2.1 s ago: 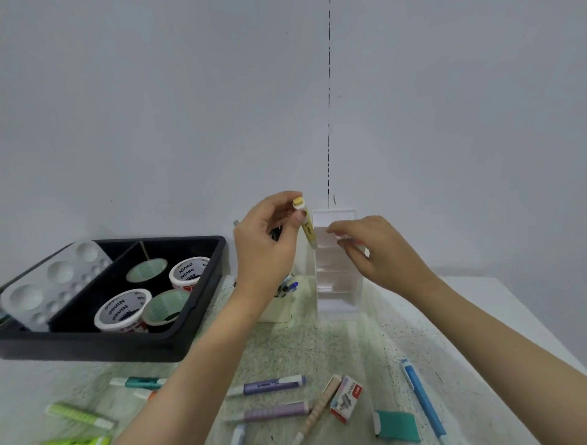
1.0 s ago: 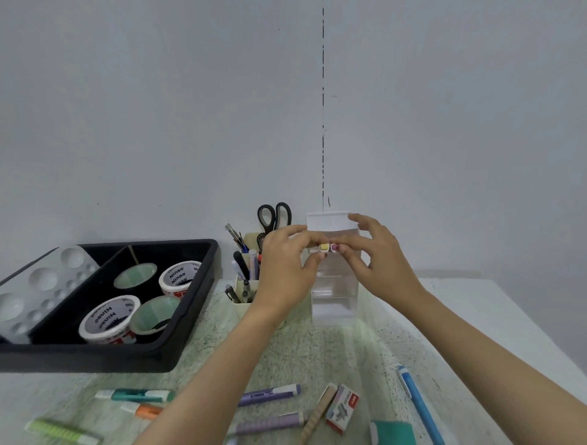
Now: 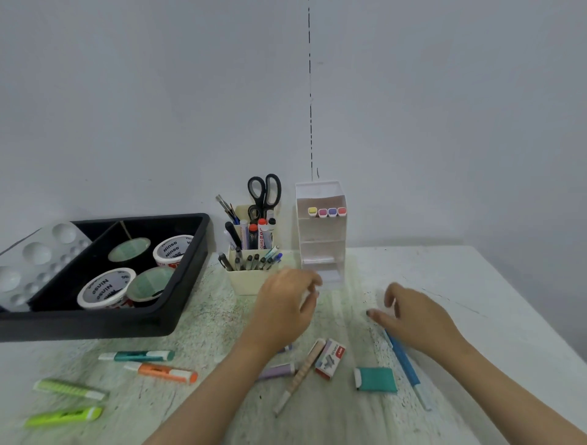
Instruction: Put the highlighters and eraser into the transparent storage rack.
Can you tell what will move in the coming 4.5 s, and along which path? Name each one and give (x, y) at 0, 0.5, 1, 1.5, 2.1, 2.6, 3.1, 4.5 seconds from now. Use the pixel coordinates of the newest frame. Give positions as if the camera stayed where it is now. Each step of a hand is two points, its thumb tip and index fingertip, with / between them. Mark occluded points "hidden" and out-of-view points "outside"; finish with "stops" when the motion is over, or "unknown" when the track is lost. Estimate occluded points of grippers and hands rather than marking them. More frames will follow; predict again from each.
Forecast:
blue highlighter: (406, 366) (373, 291) (342, 231) (338, 237) stops
beige highlighter: (301, 374) (292, 378) (300, 279) (296, 266) (308, 207) (323, 236) (325, 237) (329, 235)
left hand: (316, 293)/(321, 285) (324, 334)/(324, 331) (304, 258)/(310, 244) (296, 244)/(298, 224) (306, 214)/(313, 191) (317, 242)/(324, 231) (321, 240)/(324, 234) (309, 216)/(312, 206)
right hand: (368, 308)/(387, 307) (366, 269)/(373, 262) (334, 236)/(344, 230) (335, 241)/(340, 236) (340, 241)/(338, 229) (344, 241)/(340, 228) (342, 235)/(334, 235) (339, 238)/(334, 235)

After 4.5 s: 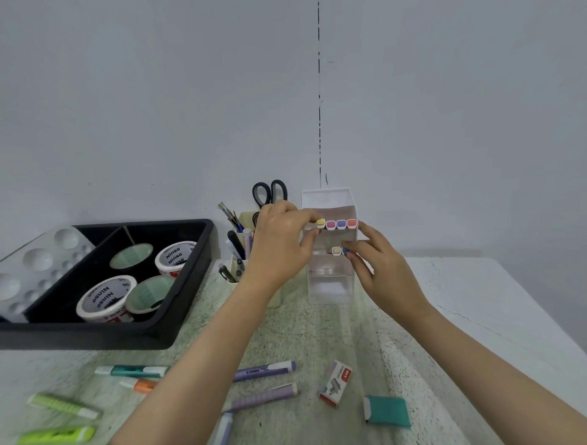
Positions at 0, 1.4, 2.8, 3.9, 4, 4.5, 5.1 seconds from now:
lilac highlighter: (261, 397) (261, 397) (261, 397) (333, 357) (334, 348) (336, 246) (328, 249)
dark purple highlighter: (260, 372) (260, 372) (260, 372) (274, 373) (273, 366) (277, 297) (293, 248)
left hand: (316, 228)/(319, 217) (323, 230)/(316, 223) (288, 284)/(300, 273) (294, 369)/(296, 355) (287, 362)/(293, 356) (282, 292)/(296, 278) (296, 242)/(296, 224)
right hand: (349, 252)/(342, 248) (349, 252)/(343, 247) (330, 301)/(322, 294) (347, 320)/(344, 321) (346, 314)/(345, 309) (336, 247)/(333, 242) (332, 250)/(332, 247)

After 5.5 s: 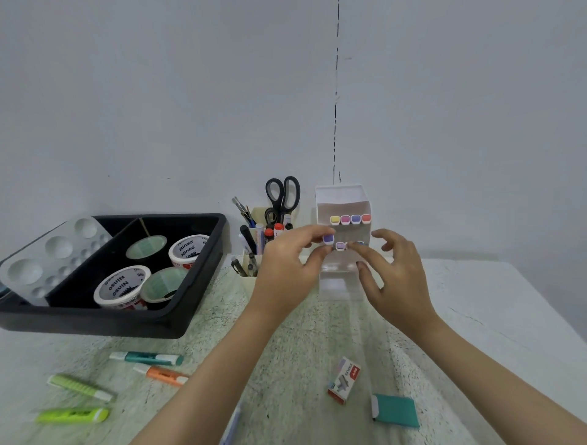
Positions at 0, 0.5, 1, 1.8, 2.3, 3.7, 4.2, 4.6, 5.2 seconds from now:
pale periwinkle highlighter: (231, 428) (231, 428) (231, 428) (231, 428) outside hidden (359, 271) stops
orange highlighter: (164, 375) (164, 375) (164, 375) (164, 375) (180, 383) (327, 263) (344, 267) (350, 273) (349, 269)
left hand: (326, 244)/(332, 228) (326, 246)/(330, 241) (325, 253)/(332, 247) (248, 331)/(258, 320) (169, 396)/(203, 377) (337, 269)/(328, 260) (352, 270)/(345, 264) (354, 272)/(346, 273) (348, 275)/(347, 261)
right hand: (364, 260)/(354, 241) (363, 262)/(362, 227) (361, 265)/(366, 226) (306, 352)/(295, 345) (231, 442)/(229, 424) (364, 279)/(363, 273) (368, 278)/(358, 262) (373, 294)/(366, 262) (372, 298)/(367, 264)

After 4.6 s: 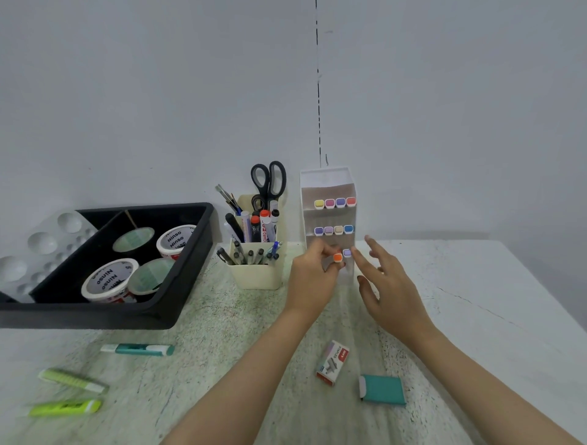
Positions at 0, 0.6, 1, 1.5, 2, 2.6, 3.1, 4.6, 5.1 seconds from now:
teal highlighter: (138, 350) (138, 350) (138, 350) (131, 351) (169, 348) (318, 252) (324, 255) (332, 253) (332, 253)
neon yellow-green highlighter: (64, 408) (64, 408) (64, 408) (73, 410) (109, 393) (202, 318) (251, 271) (322, 254) (324, 254)
left hand: (342, 256)/(334, 257) (336, 260)/(335, 246) (234, 334)/(240, 315) (46, 436)/(79, 406) (109, 402)/(106, 389) (206, 314)/(211, 309) (253, 281)/(251, 262) (319, 254)/(319, 250) (321, 256)/(321, 252)
right hand: (362, 277)/(354, 246) (361, 281)/(355, 247) (297, 330)/(289, 326) (143, 352)/(153, 328) (182, 335)/(171, 340) (324, 258)/(324, 244) (331, 259)/(327, 253) (346, 276)/(357, 237) (349, 277)/(355, 236)

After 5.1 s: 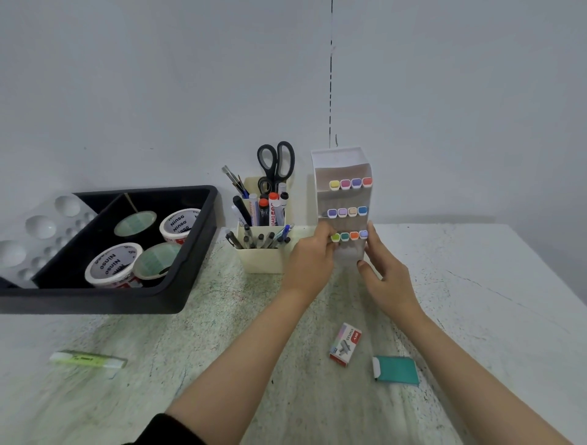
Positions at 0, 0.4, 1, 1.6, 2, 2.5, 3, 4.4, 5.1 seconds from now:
pale green highlighter: (87, 360) (87, 360) (92, 360) (239, 300) (316, 278) (344, 260) (339, 218) (321, 238) (324, 236)
left hand: (332, 240)/(332, 235) (294, 276)/(299, 256) (114, 381)/(131, 357) (222, 298)/(221, 285) (296, 300)/(293, 291) (317, 290)/(313, 284) (326, 263)/(306, 226) (316, 244)/(315, 222) (315, 247)/(313, 223)
right hand: (361, 260)/(368, 219) (360, 266)/(371, 226) (373, 290)/(372, 260) (326, 302)/(316, 288) (344, 267)/(338, 268) (366, 241)/(362, 224) (349, 220)/(349, 208) (326, 236)/(323, 233) (335, 260)/(323, 237)

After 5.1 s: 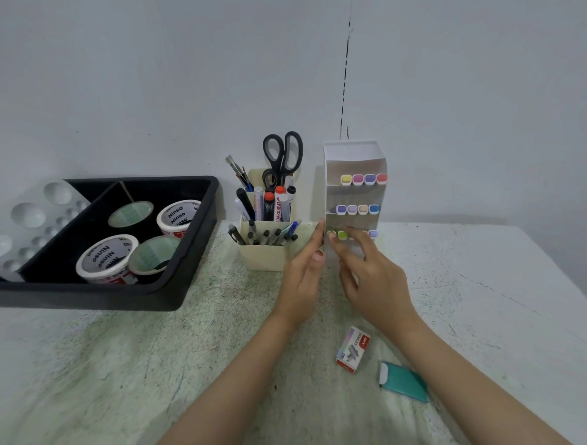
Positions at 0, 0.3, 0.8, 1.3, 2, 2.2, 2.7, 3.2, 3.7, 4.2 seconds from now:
small red and white box: (352, 349) (352, 349) (353, 348) (341, 334) (327, 300) (329, 289) (339, 259) (339, 262) (340, 256) (337, 254)
small teal box: (404, 381) (404, 381) (404, 375) (399, 347) (375, 286) (364, 261) (360, 253) (359, 251) (357, 248) (357, 253)
left hand: (324, 247)/(322, 221) (333, 273)/(330, 244) (362, 371)/(371, 312) (349, 346)/(354, 308) (331, 316)/(329, 297) (336, 303)/(330, 284) (347, 271)/(340, 258) (336, 275)/(337, 257) (330, 269)/(341, 248) (328, 268)/(336, 254)
right hand: (344, 261)/(332, 236) (361, 292)/(349, 284) (388, 391)/(395, 366) (395, 341)/(389, 330) (382, 298)/(375, 277) (366, 270)/(365, 259) (367, 269)/(365, 262) (366, 279)/(363, 260) (364, 285)/(360, 258) (371, 277)/(364, 262)

